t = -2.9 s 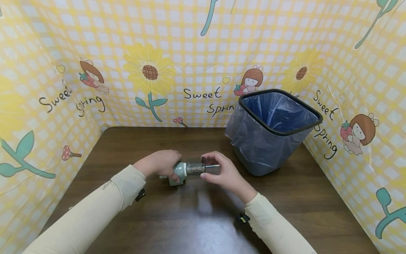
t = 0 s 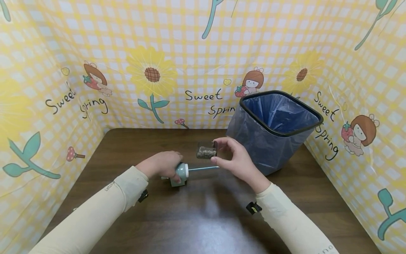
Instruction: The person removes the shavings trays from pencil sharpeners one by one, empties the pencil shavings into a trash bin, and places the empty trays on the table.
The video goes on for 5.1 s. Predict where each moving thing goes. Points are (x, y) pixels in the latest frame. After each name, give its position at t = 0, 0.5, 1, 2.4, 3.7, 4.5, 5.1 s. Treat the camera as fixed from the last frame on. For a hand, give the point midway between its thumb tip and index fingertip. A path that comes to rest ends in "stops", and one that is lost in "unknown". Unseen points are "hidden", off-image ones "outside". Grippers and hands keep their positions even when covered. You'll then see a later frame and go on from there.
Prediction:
clear gray shavings tray: (212, 150) (214, 147) (215, 146) (219, 139) (225, 131) (228, 127) (231, 125)
right hand: (206, 150) (208, 148) (210, 146) (214, 139) (221, 132) (225, 129) (227, 126)

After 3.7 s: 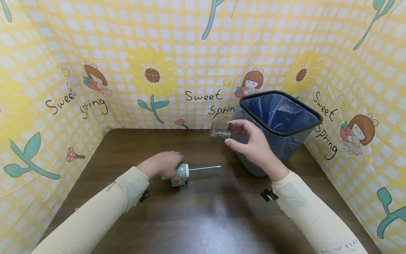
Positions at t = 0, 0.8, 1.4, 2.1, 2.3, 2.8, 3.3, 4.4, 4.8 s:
clear gray shavings tray: (225, 131) (229, 127) (231, 124) (235, 121) (237, 118) (241, 116) (246, 113) (255, 108) (259, 106)
right hand: (221, 132) (225, 129) (228, 126) (232, 121) (233, 120) (238, 117) (242, 114) (252, 108) (255, 106)

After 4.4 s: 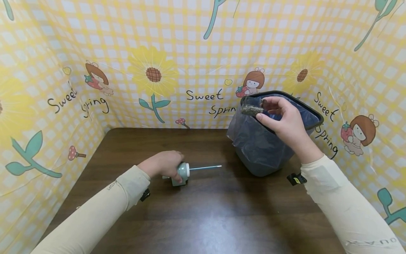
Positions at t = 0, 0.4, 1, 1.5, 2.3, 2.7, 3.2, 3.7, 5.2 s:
clear gray shavings tray: (256, 108) (261, 107) (266, 105) (268, 105) (270, 104) (272, 104) (274, 104) (275, 104) (279, 105)
right hand: (253, 108) (257, 106) (261, 106) (263, 106) (265, 105) (267, 105) (269, 105) stops

